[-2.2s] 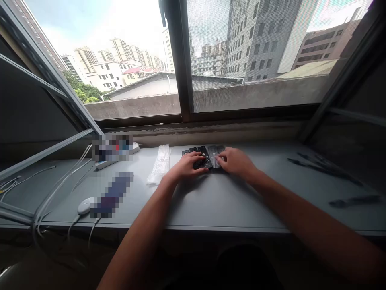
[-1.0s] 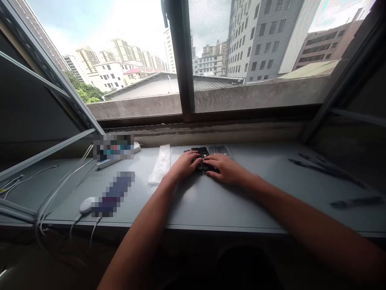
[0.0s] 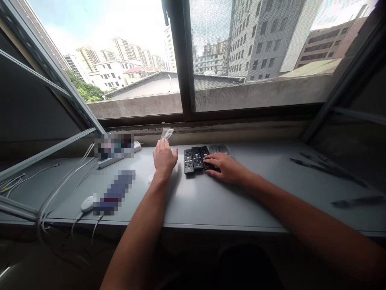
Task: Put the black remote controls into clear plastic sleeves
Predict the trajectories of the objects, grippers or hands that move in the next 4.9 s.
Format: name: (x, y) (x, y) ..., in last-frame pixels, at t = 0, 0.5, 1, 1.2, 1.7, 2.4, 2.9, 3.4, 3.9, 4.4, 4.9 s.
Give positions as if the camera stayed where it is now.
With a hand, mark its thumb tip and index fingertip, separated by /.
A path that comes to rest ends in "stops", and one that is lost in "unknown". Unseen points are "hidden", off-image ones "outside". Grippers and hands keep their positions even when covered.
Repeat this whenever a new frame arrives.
clear plastic sleeve: (165, 145) (183, 145) (186, 144) (186, 143) (192, 141) (191, 145) (190, 145) (192, 146) (195, 147) (196, 147) (186, 147)
left hand: (177, 149)/(170, 139) (184, 137)/(188, 133) (185, 137)/(191, 133) (182, 137)/(187, 134) (185, 138)/(186, 137) (192, 142)/(194, 144) (194, 141)/(195, 145) (198, 144)/(199, 147) (186, 140)/(190, 142) (189, 140)/(195, 141) (175, 140)/(182, 139)
right hand: (208, 172)/(202, 163) (204, 175)/(196, 167) (201, 175)/(193, 167) (203, 164)/(201, 162) (211, 154)/(214, 137) (214, 153)/(207, 146) (210, 158)/(201, 149) (208, 162)/(200, 155) (206, 165)/(198, 156) (204, 167)/(198, 152) (204, 169)/(196, 151)

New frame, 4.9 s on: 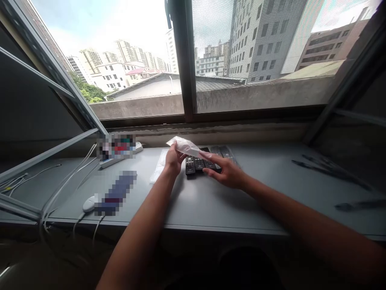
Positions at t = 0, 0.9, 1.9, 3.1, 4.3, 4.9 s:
clear plastic sleeve: (188, 148) (189, 150) (183, 149) (182, 152) (183, 147) (177, 149)
left hand: (176, 142)/(183, 140) (169, 143)/(176, 141) (164, 143)/(172, 141) (161, 143)/(170, 138) (189, 142)/(192, 140) (174, 141)/(177, 139)
right hand: (205, 171)/(198, 153) (204, 170)/(198, 153) (203, 171)/(195, 157) (204, 173)/(195, 160) (208, 161)/(196, 152) (205, 176)/(198, 164)

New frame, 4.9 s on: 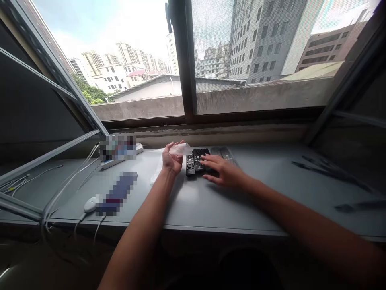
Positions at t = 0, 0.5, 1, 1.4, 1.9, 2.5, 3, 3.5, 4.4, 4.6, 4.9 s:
black remote control: (207, 158) (207, 159) (211, 158) (216, 153) (215, 148) (218, 151) (218, 155) (220, 156) (219, 157) (217, 156) (215, 157)
right hand: (205, 177)/(199, 164) (208, 175)/(202, 165) (211, 158)/(206, 151) (219, 145)/(217, 148) (214, 158)/(212, 149) (219, 146)/(212, 149) (219, 149)/(212, 151) (220, 149)/(212, 152) (217, 152)/(212, 152) (214, 155)/(212, 152) (210, 161)/(208, 155)

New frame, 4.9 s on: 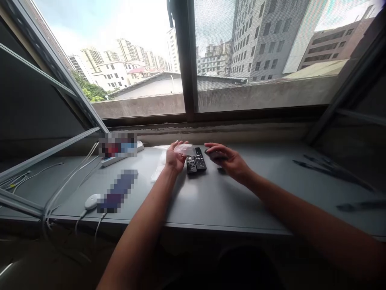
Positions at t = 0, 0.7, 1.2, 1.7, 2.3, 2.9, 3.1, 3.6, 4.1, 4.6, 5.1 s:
clear plastic sleeve: (182, 150) (179, 148) (180, 148) (181, 149) (174, 147) (170, 146) (172, 147) (171, 147) (174, 145) (176, 141) (180, 140)
black remote control: (217, 155) (208, 163) (211, 150) (200, 175) (211, 155) (206, 167) (208, 163) (211, 162) (210, 164) (205, 163) (197, 161)
left hand: (179, 141)/(181, 141) (177, 141)/(179, 140) (177, 141)/(179, 140) (177, 141)/(180, 141) (170, 140)/(173, 139) (177, 138)/(180, 137) (174, 139)/(178, 138) (176, 143)/(178, 136) (183, 142)/(186, 136) (194, 146)/(195, 138) (194, 147)/(196, 140)
right hand: (211, 159)/(209, 153) (207, 161)/(204, 160) (210, 160)/(207, 143) (209, 168)/(199, 167) (207, 160)/(208, 161) (203, 165)/(204, 170) (206, 160)/(207, 164) (212, 155)/(205, 164) (210, 158)/(206, 165) (204, 165)/(199, 162) (202, 171)/(199, 172)

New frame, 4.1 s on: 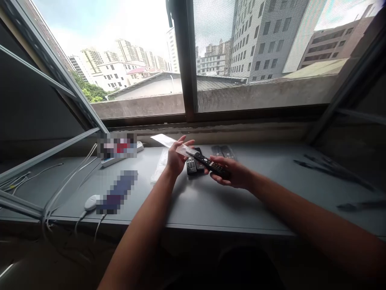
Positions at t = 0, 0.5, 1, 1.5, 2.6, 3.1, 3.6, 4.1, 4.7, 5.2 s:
clear plastic sleeve: (174, 145) (176, 141) (180, 140) (180, 143) (186, 143) (179, 144) (186, 143) (191, 142) (196, 143) (195, 143)
black remote control: (210, 164) (205, 163) (197, 161) (192, 159) (191, 150) (184, 150) (190, 150) (194, 148) (199, 149) (198, 147)
left hand: (183, 142)/(186, 136) (194, 146)/(195, 138) (194, 147)/(196, 140) (185, 139)/(192, 137) (195, 143)/(195, 139) (187, 143)/(187, 138) (195, 144)/(195, 140) (203, 150)/(202, 143) (209, 155)/(213, 155) (209, 155)/(212, 153)
right hand: (210, 158)/(206, 165) (204, 165)/(199, 162) (202, 171)/(199, 173) (199, 176)/(197, 177) (199, 171)/(196, 160) (199, 181)/(196, 182) (198, 189)/(192, 181) (199, 187)/(194, 179) (199, 184)/(194, 175) (200, 177)/(195, 169)

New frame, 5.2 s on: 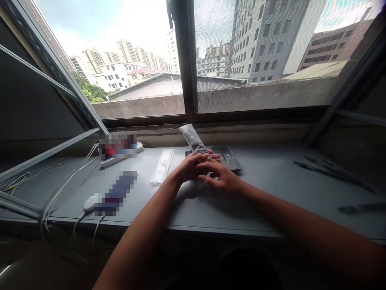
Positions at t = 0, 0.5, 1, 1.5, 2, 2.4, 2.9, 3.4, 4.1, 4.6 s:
clear plastic sleeve: (195, 143) (189, 147) (182, 156) (181, 156) (185, 157) (183, 157) (183, 154) (181, 153) (196, 159) (196, 158)
black remote control: (198, 148) (192, 150) (183, 157) (182, 157) (186, 158) (184, 158) (185, 156) (182, 154) (196, 157) (196, 158)
left hand: (209, 156)/(212, 154) (197, 145)/(203, 143) (175, 144)/(176, 142) (173, 145)/(173, 145) unknown
right hand: (200, 179)/(195, 170) (201, 174)/(196, 167) (200, 181)/(193, 170) (199, 187)/(189, 172) (197, 190)/(188, 176) (197, 191)/(186, 178) (197, 189)/(187, 175) (202, 173)/(199, 175) (199, 170)/(195, 181) (198, 175)/(192, 182)

